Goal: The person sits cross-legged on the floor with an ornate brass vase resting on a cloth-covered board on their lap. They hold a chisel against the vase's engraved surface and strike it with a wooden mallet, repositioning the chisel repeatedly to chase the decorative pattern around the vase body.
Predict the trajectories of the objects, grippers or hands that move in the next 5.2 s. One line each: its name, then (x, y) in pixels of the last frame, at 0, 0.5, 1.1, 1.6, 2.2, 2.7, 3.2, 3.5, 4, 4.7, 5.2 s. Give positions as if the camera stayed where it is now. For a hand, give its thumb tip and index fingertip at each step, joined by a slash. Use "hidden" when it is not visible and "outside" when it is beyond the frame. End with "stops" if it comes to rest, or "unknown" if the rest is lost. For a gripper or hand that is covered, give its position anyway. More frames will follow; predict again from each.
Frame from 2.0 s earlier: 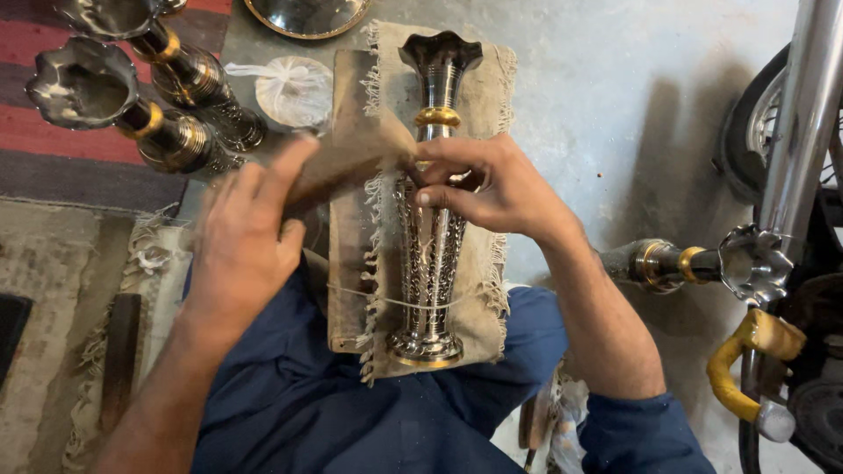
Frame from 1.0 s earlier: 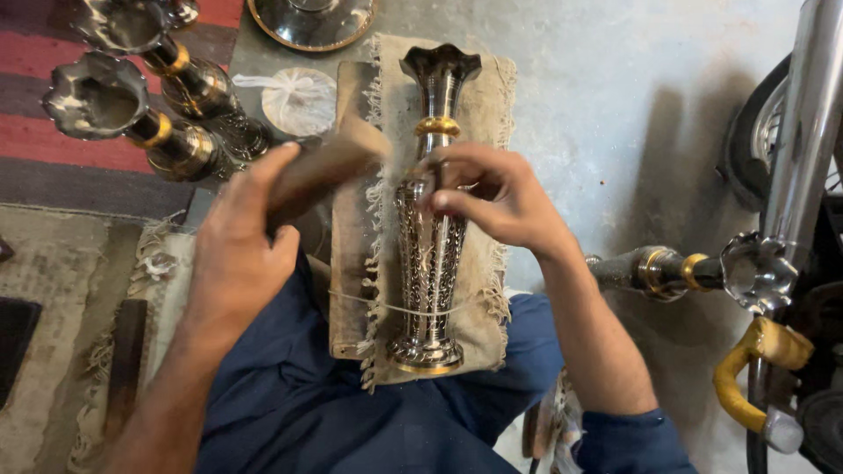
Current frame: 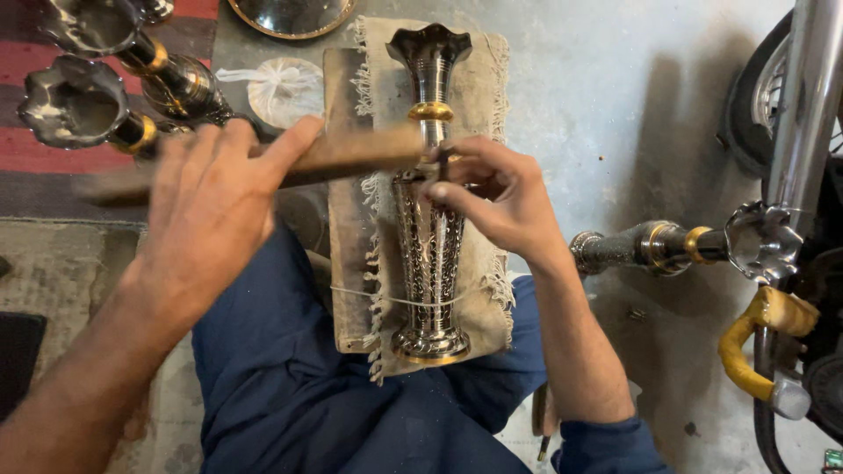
wooden mallet stick: (270, 166) (292, 193) (318, 174) (303, 155) (303, 150) (311, 138) (317, 120) (302, 150) (338, 113) (316, 153) (342, 171)
small metal chisel: (443, 171) (453, 178) (447, 182) (446, 188) (445, 188) (444, 185) (444, 184) (446, 188) (463, 198) (502, 208) (471, 211)
left hand: (268, 192)/(308, 113) (341, 254)/(321, 189) (304, 216)/(307, 151) (310, 192)/(330, 98) (308, 179)/(331, 91) (297, 167)/(332, 89) (303, 169)/(333, 80) (281, 168)/(335, 102) (307, 171)/(340, 73) (327, 227)/(324, 152) (318, 210)/(348, 137)
right hand: (442, 190)/(443, 145) (448, 198)/(450, 156) (441, 202)/(447, 156) (442, 203)/(452, 159) (441, 205)/(447, 162) (440, 205)/(447, 163) (440, 207)/(442, 164) (444, 207)/(445, 165) (453, 210)/(469, 171) (487, 216)/(515, 182) (462, 219)/(481, 183)

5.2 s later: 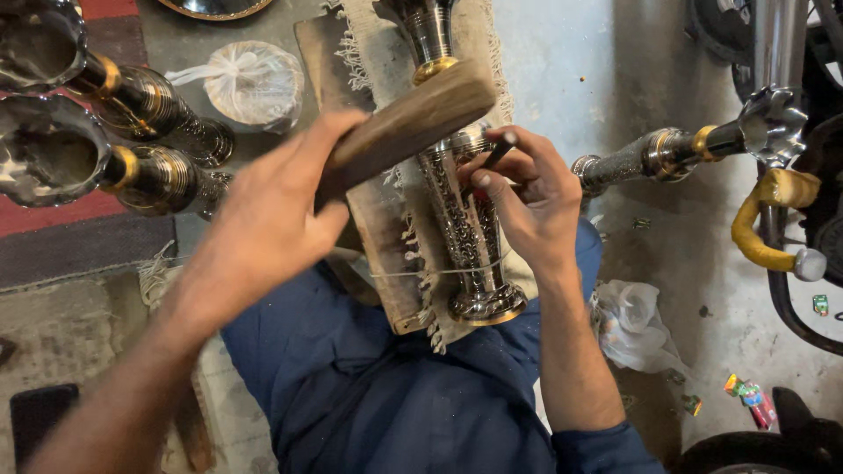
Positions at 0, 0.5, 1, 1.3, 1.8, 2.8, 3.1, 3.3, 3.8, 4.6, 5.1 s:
wooden mallet stick: (358, 153) (318, 120) (353, 131) (322, 127) (363, 108) (320, 110) (359, 86) (344, 95) (341, 115) (334, 143) (351, 120)
small metal chisel: (489, 162) (494, 160) (490, 153) (487, 156) (489, 151) (486, 151) (485, 153) (485, 152) (508, 143) (502, 163) (502, 165)
left hand: (341, 200)/(358, 115) (332, 129)/(396, 45) (335, 180)/(359, 71) (323, 154)/(374, 53) (335, 151)/(364, 57) (313, 129)/(380, 37) (340, 134)/(364, 22) (331, 133)/(369, 30) (318, 154)/(334, 74) (316, 177)/(341, 90) (340, 134)/(392, 55)
right hand: (480, 173)/(494, 130) (484, 174)/(503, 135) (480, 168)/(494, 126) (479, 170)/(496, 127) (478, 166)/(493, 125) (477, 168)/(490, 122) (475, 168)/(487, 123) (475, 169)/(487, 125) (498, 155)/(512, 121) (492, 172)/(518, 139) (489, 173)/(517, 143)

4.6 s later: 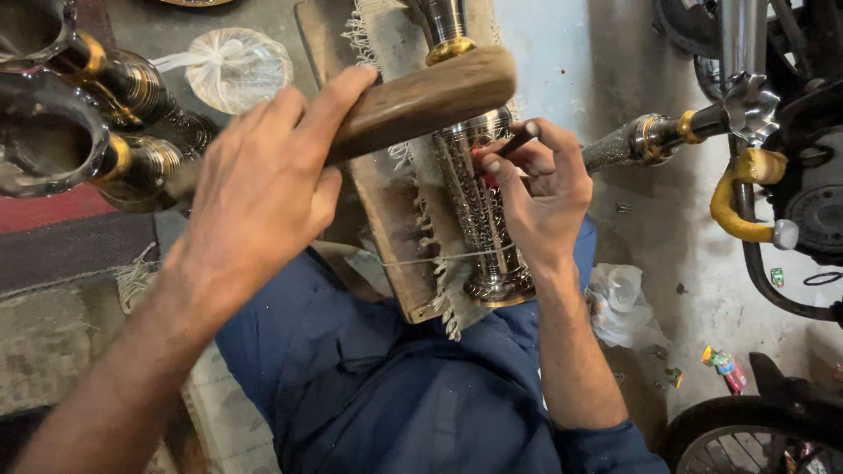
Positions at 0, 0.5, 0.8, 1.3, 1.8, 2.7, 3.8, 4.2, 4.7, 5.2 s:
wooden mallet stick: (348, 126) (376, 99) (362, 102) (396, 104) (343, 99) (376, 92) (370, 104) (342, 192) (369, 84) outside
small metal chisel: (507, 147) (507, 149) (514, 138) (510, 144) (510, 142) (509, 137) (572, 122) (528, 112) (516, 111) (514, 113)
left hand: (326, 163)/(359, 69) (360, 115)/(425, 28) (329, 125)/(394, 29) (353, 130)/(415, 37) (344, 101)/(417, 23) (358, 115)/(402, 13) (351, 172)/(351, 81) (392, 225)/(368, 171) (346, 146)/(359, 35) (412, 16)/outside
right hand: (496, 157)/(524, 123) (493, 158)/(522, 127) (504, 145)/(531, 109) (495, 151)/(526, 127) (501, 148)/(528, 118) (501, 150)/(520, 112) (554, 125)/(582, 94) (516, 116)/(542, 81) (502, 116)/(535, 87) (495, 120)/(530, 92)

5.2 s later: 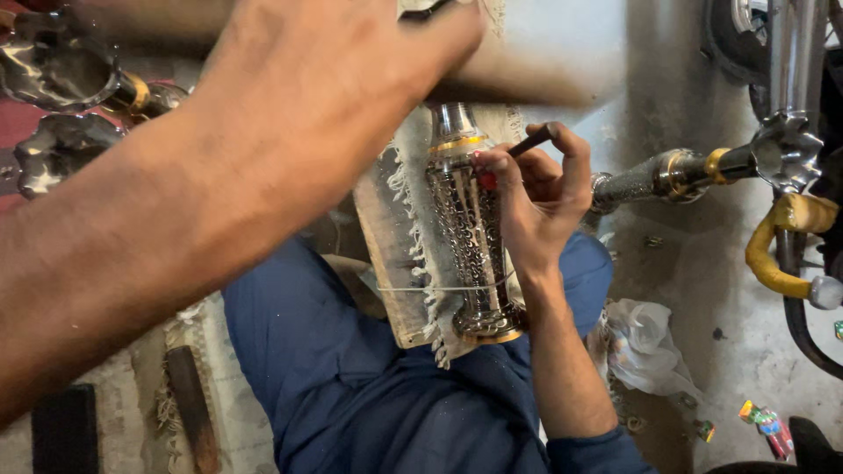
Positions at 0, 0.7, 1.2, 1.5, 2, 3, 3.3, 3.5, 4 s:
wooden mallet stick: (336, 46) (389, 66) (344, 60) (407, 54) (334, 58) (387, 102) (358, 190) (353, 201) (337, 129)
small metal chisel: (519, 149) (516, 149) (513, 148) (513, 148) (510, 146) (555, 133) (507, 142) (501, 148) (509, 142)
left hand: (397, 70)/(460, 12) (377, 81)/(436, 23) (372, 74)/(437, 12) (369, 68)/(438, 15) (356, 61)/(435, 9) (349, 159)/(371, 63) (394, 238)/(374, 201) (391, 237)/(375, 203) (318, 168)/(338, 77)
right hand: (500, 155)/(536, 129) (498, 155)/(531, 127) (496, 156)/(528, 127) (494, 157)/(524, 125) (495, 158)/(522, 123) (541, 136)/(567, 106) (496, 155)/(513, 116) (491, 158)/(511, 124) (497, 148)/(525, 114)

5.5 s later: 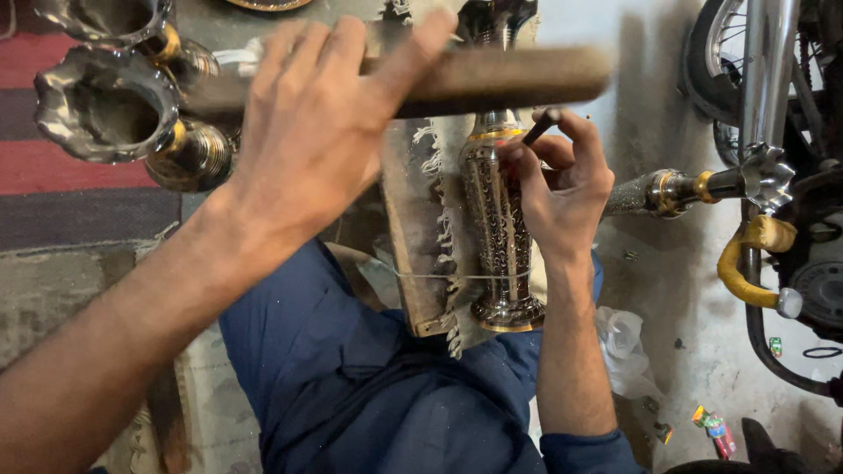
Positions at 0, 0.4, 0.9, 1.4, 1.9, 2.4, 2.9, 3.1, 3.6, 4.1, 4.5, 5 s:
wooden mallet stick: (393, 87) (376, 86) (392, 77) (351, 85) (393, 170) (411, 106) (368, 132) (365, 135) (367, 124) (382, 103) (362, 117) (355, 119)
small metal chisel: (529, 137) (528, 138) (532, 136) (531, 136) (516, 148) (516, 147) (514, 145) (512, 145) (511, 145) (508, 145) (512, 139) (502, 132)
left hand: (367, 98)/(439, 31) (366, 98)/(437, 16) (369, 97)/(438, 16) (357, 93)/(434, 23) (374, 227)/(379, 145) (368, 168)/(395, 67) (356, 151)/(403, 68) (353, 147)/(401, 67) (356, 140)/(398, 57) (349, 143)/(388, 61) (349, 142)/(398, 56) (328, 140)/(379, 63)
right hand: (519, 143)/(545, 110) (518, 145)/(540, 109) (519, 144)/(546, 109) (529, 139)/(551, 109) (509, 160)/(522, 115) (508, 158)/(527, 118) (504, 158)/(522, 115) (504, 157)/(521, 112) (502, 157)/(516, 112) (506, 158)/(512, 112) (505, 154)/(518, 106) (505, 148)/(513, 106)

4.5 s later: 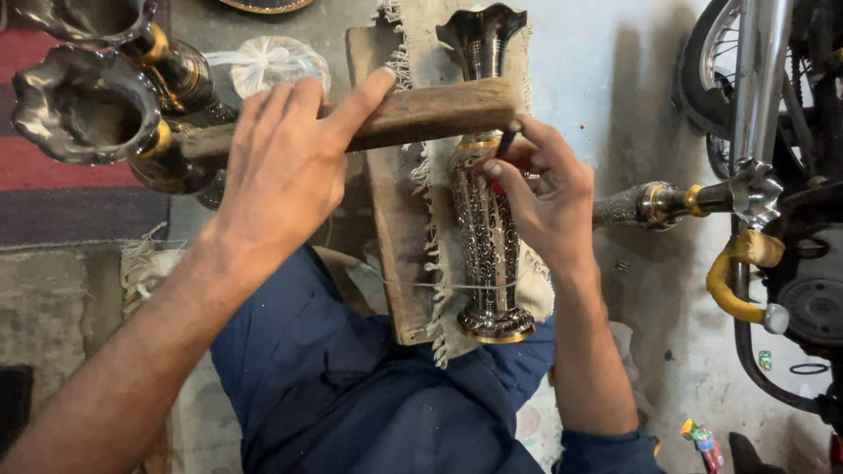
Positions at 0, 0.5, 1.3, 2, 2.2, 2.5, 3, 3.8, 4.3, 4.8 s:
wooden mallet stick: (350, 124) (343, 125) (405, 104) (397, 99) (371, 109) (399, 88) (407, 88) (407, 78) (413, 66) (373, 171)
small metal chisel: (502, 149) (492, 141) (512, 161) (517, 155) (512, 160) (514, 154) (516, 154) (511, 154) (509, 156) (501, 168)
left hand: (338, 147)/(387, 64) (316, 145)/(368, 70) (363, 148)/(415, 47) (361, 144)/(408, 47) (359, 127)/(426, 48) (354, 111)/(428, 36) (363, 121)/(425, 41) (365, 111)/(428, 32) (370, 116)/(420, 38) (409, 234)/(392, 199)
right hand: (495, 164)/(508, 117) (494, 158)/(503, 116) (500, 173)/(517, 134) (505, 167)/(528, 130) (505, 168)/(530, 129) (506, 166)/(529, 125) (505, 164)/(523, 126) (500, 167)/(517, 127) (500, 170)/(516, 130) (496, 180)/(507, 136)

